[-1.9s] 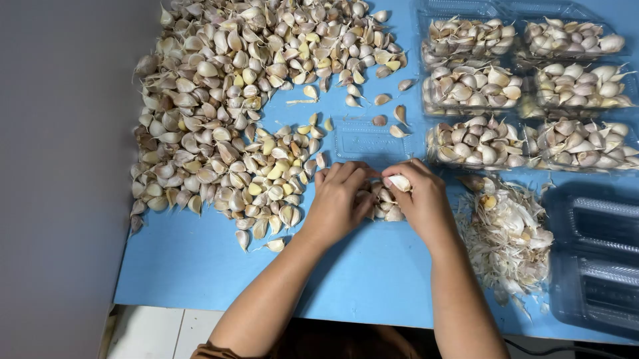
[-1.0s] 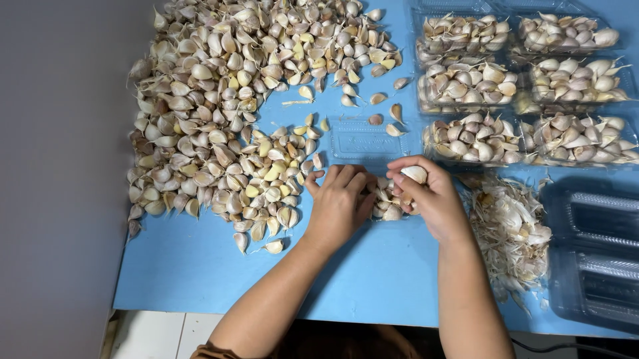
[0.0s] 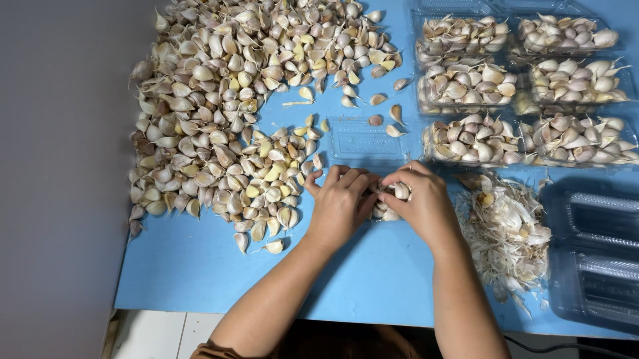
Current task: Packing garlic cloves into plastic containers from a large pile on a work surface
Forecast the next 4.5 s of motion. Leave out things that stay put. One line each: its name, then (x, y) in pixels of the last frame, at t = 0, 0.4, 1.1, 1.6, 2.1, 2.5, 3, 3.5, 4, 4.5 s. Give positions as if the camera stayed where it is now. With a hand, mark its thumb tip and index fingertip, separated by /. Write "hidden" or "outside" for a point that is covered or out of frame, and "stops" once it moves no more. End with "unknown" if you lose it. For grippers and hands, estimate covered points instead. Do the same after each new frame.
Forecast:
white garlic clove: (401, 189) (401, 190) (400, 192) (403, 190) (405, 184) (404, 184) (401, 182) (389, 183) stops
right hand: (386, 195)/(384, 184) (387, 193)/(382, 183) (385, 194)/(380, 188) (390, 191)/(383, 183) (388, 183)/(388, 177) (390, 184)/(391, 179) (385, 181)/(398, 172) (386, 189)/(386, 175) (389, 186)/(387, 177) (392, 187)/(389, 179)

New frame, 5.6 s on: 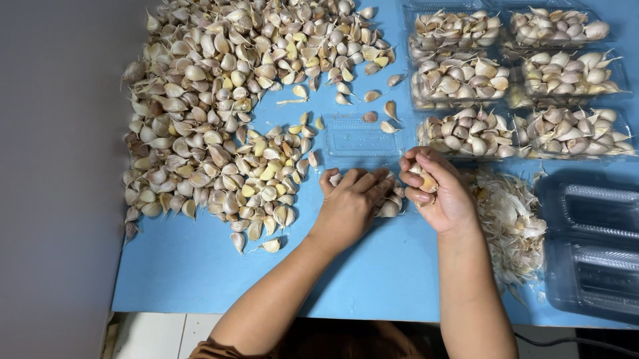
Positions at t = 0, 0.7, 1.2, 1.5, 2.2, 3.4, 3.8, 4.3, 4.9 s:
handful of garlic cloves: (422, 179) (414, 180) (405, 180) (398, 181) (407, 168) stops
tan garlic clove: (427, 183) (414, 189) (400, 192) (392, 196) (369, 185) hidden hidden hidden hidden
left hand: (380, 199)/(388, 185) (356, 182)/(369, 167) (396, 204)/(392, 185) (393, 202)/(387, 191) (375, 191)/(372, 177) (356, 198)/(357, 190) (361, 203)/(359, 194) (366, 195)/(365, 186) (363, 189)/(367, 184)
right hand: (419, 157)/(408, 155) (422, 153)/(402, 148) (407, 157)/(388, 147) (387, 169)/(379, 155) (402, 162)/(406, 151) (400, 163)/(404, 153) stops

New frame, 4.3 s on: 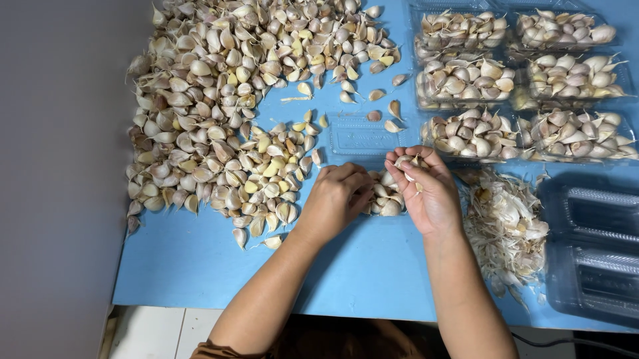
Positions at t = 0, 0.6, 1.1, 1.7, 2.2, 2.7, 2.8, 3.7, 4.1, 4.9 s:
handful of garlic cloves: (410, 170) (408, 170) (406, 171) (390, 183) (396, 181) (400, 179) (399, 179) (388, 178) (381, 182) (380, 197)
cream garlic clove: hidden hidden (396, 163) (375, 183) (361, 182) (333, 196) (337, 198) (336, 196) hidden hidden
left hand: (370, 194)/(369, 185) (367, 188)/(370, 183) (356, 177)/(357, 171) (352, 169)/(360, 164) (370, 195)/(369, 172) (336, 208)/(339, 192) (338, 209)/(343, 194) (335, 203)/(339, 192) (344, 191)/(343, 184) (350, 215)/(346, 197)
right hand: (404, 164)/(407, 153) (402, 165)/(403, 153) (406, 164)/(398, 148) (374, 183)/(371, 173) (375, 179)/(374, 176) (375, 176)/(374, 173) (374, 176)/(374, 174) (379, 174)/(372, 161) (379, 179)/(364, 156) (350, 197)/(357, 195)

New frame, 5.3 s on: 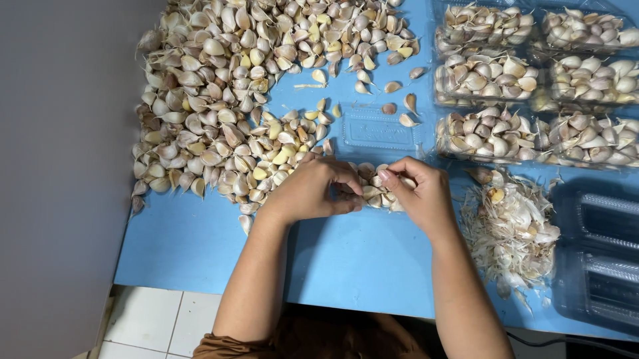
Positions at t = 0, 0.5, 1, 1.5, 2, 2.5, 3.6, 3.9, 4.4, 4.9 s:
handful of garlic cloves: (405, 182) (404, 170) (401, 169) (396, 172) (395, 182) (401, 189) (410, 190) (409, 193) (420, 182) (413, 173)
left hand: (360, 213)/(362, 198) (362, 208)/(364, 200) (369, 203)/(371, 195) (367, 199)/(371, 187) (367, 181)/(366, 174) (366, 196)/(366, 190) (357, 181)/(364, 175) (366, 197)/(369, 193) (379, 204)/(373, 203) (380, 207)/(377, 199)
right hand: (380, 171)/(381, 178) (403, 165)/(398, 149) (400, 183)/(397, 147) (388, 182)/(385, 161) (382, 185)/(381, 171) (376, 196)/(377, 181) (384, 197)/(380, 187) (382, 201)/(378, 194) (393, 184)/(391, 174) (412, 182)/(400, 151)

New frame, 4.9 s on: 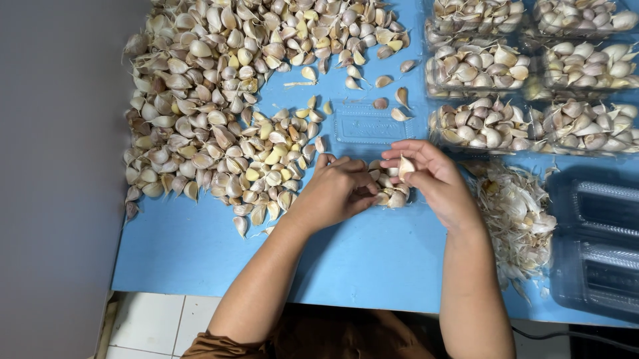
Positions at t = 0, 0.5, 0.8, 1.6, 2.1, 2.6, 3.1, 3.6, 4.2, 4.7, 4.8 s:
handful of garlic cloves: (406, 168) (383, 177) (382, 179) (374, 185) (374, 186) (378, 184) (379, 185) hidden hidden hidden hidden
left hand: (374, 203)/(371, 195) (361, 193)/(361, 182) (359, 188)/(358, 181) (360, 201)/(358, 185) (357, 207)/(355, 193) (362, 205)/(359, 190) (358, 202)/(360, 185) (375, 200)/(379, 178) (376, 199)/(384, 184) (379, 199)/(384, 187) (381, 199)/(385, 189)
right hand: (405, 177)/(392, 146) (385, 188)/(386, 171) (387, 188)/(384, 180) (385, 189)/(378, 182) (389, 189)/(382, 185) (392, 186)/(386, 187) (389, 188)/(381, 184) (404, 169)/(390, 162) (407, 169)/(395, 161) (415, 179)/(406, 170) (413, 181)/(405, 172)

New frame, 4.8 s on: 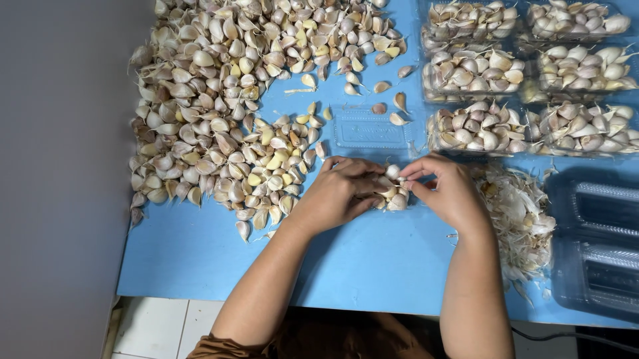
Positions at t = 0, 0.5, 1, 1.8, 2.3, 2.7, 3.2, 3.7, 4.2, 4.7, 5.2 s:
handful of pale garlic cloves: hidden hidden hidden (282, 58) (276, 68) (276, 83) (279, 70) (301, 125) (392, 171) (414, 163) (409, 168)
pinkish white garlic clove: hidden hidden hidden hidden hidden hidden hidden (297, 126) (378, 173) (386, 175) (383, 178)
left hand: (380, 203)/(384, 193) (378, 202)/(382, 191) (359, 175)/(358, 159) (236, 128)/(231, 114) (239, 127)/(239, 115) (236, 126)/(238, 115) (241, 130)/(242, 118) (306, 141)/(273, 109) (393, 188)/(379, 169) (386, 183)/(383, 173) (391, 184)/(391, 171)
right hand: (412, 185)/(404, 176) (399, 176)/(395, 168) (389, 165)/(387, 161) (268, 91)/(270, 45) (266, 102)/(263, 72) (273, 105)/(266, 88) (265, 74)/(272, 63) (304, 102)/(301, 109) (394, 148)/(386, 146) (406, 148)/(403, 142) (406, 153)/(398, 147)

